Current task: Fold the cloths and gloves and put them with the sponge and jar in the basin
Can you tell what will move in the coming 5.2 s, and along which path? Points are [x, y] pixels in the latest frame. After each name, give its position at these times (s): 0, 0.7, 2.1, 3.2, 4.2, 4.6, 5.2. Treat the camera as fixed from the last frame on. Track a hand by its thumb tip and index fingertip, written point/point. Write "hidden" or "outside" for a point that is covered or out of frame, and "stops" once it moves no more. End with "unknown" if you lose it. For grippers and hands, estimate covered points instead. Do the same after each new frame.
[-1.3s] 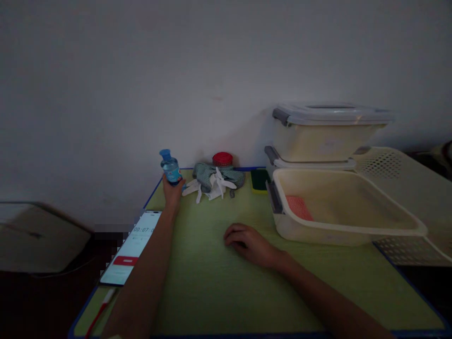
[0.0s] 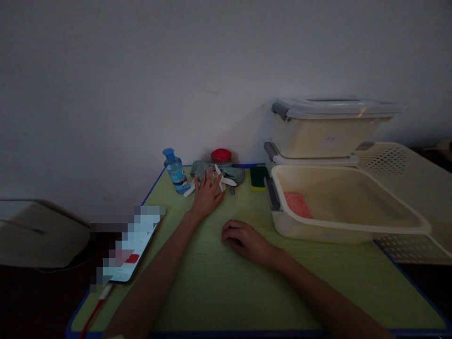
white gloves: [218, 181] [218, 193] [228, 212] [222, 181] stops
grey-green cloth: [220, 172] [231, 186] [231, 171] stops
red jar with gold pattern: [221, 157] [221, 157] [220, 160] [227, 204] [231, 189] [238, 213] [231, 220]
left hand: [222, 191]/[221, 175] [218, 198]/[215, 195] [230, 166]/[214, 156] [226, 201]/[226, 198] [229, 187]/[228, 183] [234, 212]/[237, 204] [224, 204]/[224, 200]
right hand: [229, 240]/[222, 245] [230, 238]/[222, 242] [231, 227]/[226, 211] [237, 221]/[234, 198] [232, 218]/[243, 188] [231, 239]/[246, 184] [230, 244]/[239, 194]

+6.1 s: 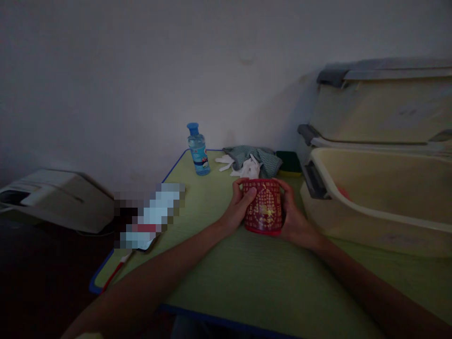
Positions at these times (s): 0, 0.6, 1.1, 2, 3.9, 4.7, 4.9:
left hand: [256, 187]/[248, 182] [245, 183]/[251, 182] [238, 178]/[263, 185] [237, 178]/[264, 182] unknown
right hand: [258, 234]/[272, 179] [260, 226]/[282, 174] [257, 234]/[282, 174] [257, 230]/[265, 188] [258, 228]/[275, 182] [256, 227]/[275, 175] [256, 227]/[276, 175]

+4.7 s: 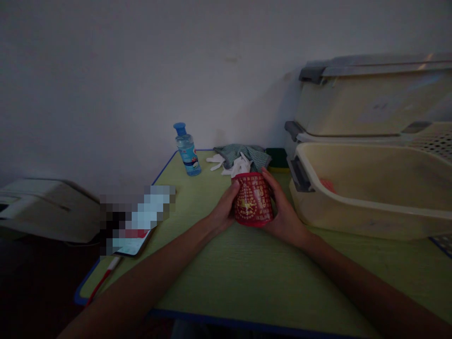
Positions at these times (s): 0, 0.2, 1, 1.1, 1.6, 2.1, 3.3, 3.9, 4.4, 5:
red jar with gold pattern: [253, 199] [253, 199] [250, 199] [250, 199] [252, 201] [254, 202] [251, 200] [242, 190] [239, 193] [322, 97]
left hand: [240, 177]/[251, 182] [258, 199]/[251, 186] [261, 198]/[243, 183] [261, 199]/[243, 183] [250, 190]/[247, 182] [252, 189]/[248, 182] [248, 185]/[240, 180] [234, 176]/[225, 178] [224, 179]/[212, 171] unknown
right hand: [246, 223]/[262, 171] [246, 223]/[263, 171] [244, 222]/[261, 171] [244, 224]/[261, 171] [258, 202]/[260, 168] [251, 212]/[261, 171] [252, 208]/[260, 170] [244, 210]/[262, 180] [244, 214]/[259, 185] [316, 161]/[342, 41]

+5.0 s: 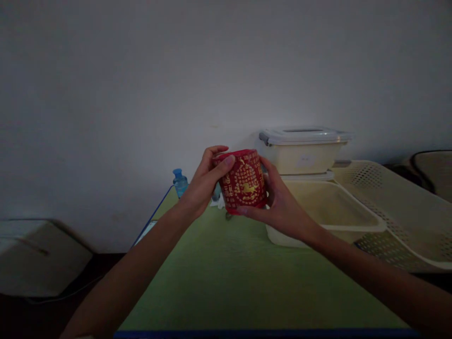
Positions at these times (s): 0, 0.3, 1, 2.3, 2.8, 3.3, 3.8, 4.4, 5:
red jar with gold pattern: [241, 181] [289, 172] [329, 186] [316, 204] [317, 205] [317, 204] [314, 205] [316, 208] [324, 209]
left hand: [238, 155]/[227, 151] [280, 158]/[261, 150] [324, 185]/[314, 170] [307, 210]/[314, 201] [308, 212]/[317, 198] [310, 212]/[315, 201] [307, 207]/[310, 200] [309, 206]/[312, 200] [293, 145]/[295, 145]
right hand: [235, 209]/[252, 153] [276, 198]/[286, 144] [322, 197]/[320, 167] [316, 211]/[305, 187] [316, 214]/[308, 186] [319, 196]/[315, 185] [324, 200]/[317, 200] [324, 201]/[320, 201] [356, 146]/[355, 149]

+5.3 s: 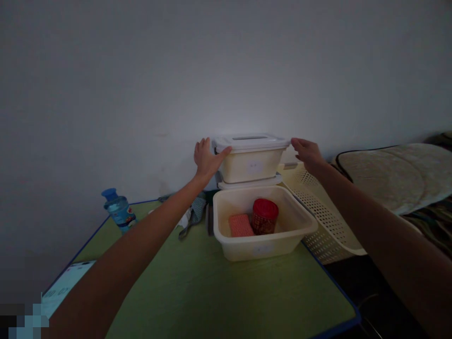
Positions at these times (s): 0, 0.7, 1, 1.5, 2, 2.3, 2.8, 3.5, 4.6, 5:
white plastic lid with grey handle: [251, 139] [250, 140] [250, 139] [253, 135] [263, 134] [266, 155] [262, 188] [260, 202] [259, 206] [258, 208]
left hand: [230, 148]/[212, 137] [230, 146]/[221, 141] [229, 146]/[218, 140] [230, 147]/[219, 138] [231, 160]/[215, 136] [225, 193]/[205, 158] [223, 225]/[207, 191] [226, 232]/[212, 203] [226, 241]/[212, 210] [224, 241]/[210, 212]
right hand: [289, 138]/[288, 142] [280, 141]/[280, 146] [280, 141]/[281, 145] [285, 138]/[286, 131] [307, 150]/[313, 131] [319, 181]/[329, 156] [310, 214]/[318, 190] [304, 223]/[309, 204] [303, 230]/[306, 210] [301, 232]/[306, 213]

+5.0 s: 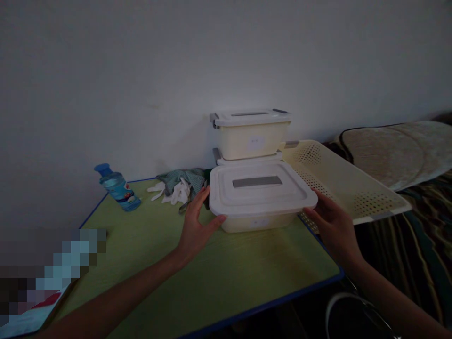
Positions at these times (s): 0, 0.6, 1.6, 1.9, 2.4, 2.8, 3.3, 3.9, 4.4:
left hand: [225, 213]/[211, 187] [214, 201]/[203, 182] [223, 187]/[219, 181] [223, 189]/[202, 170] [222, 189]/[202, 167] [222, 189]/[203, 166] [221, 190]/[207, 163] [226, 159]/[209, 145] unknown
right hand: [301, 205]/[307, 188] [312, 197]/[309, 186] [288, 174]/[286, 169] [286, 174]/[290, 165] [286, 173]/[291, 165] [286, 173]/[287, 164] [288, 174]/[283, 162] [282, 160]/[285, 151] [270, 152]/[269, 150]

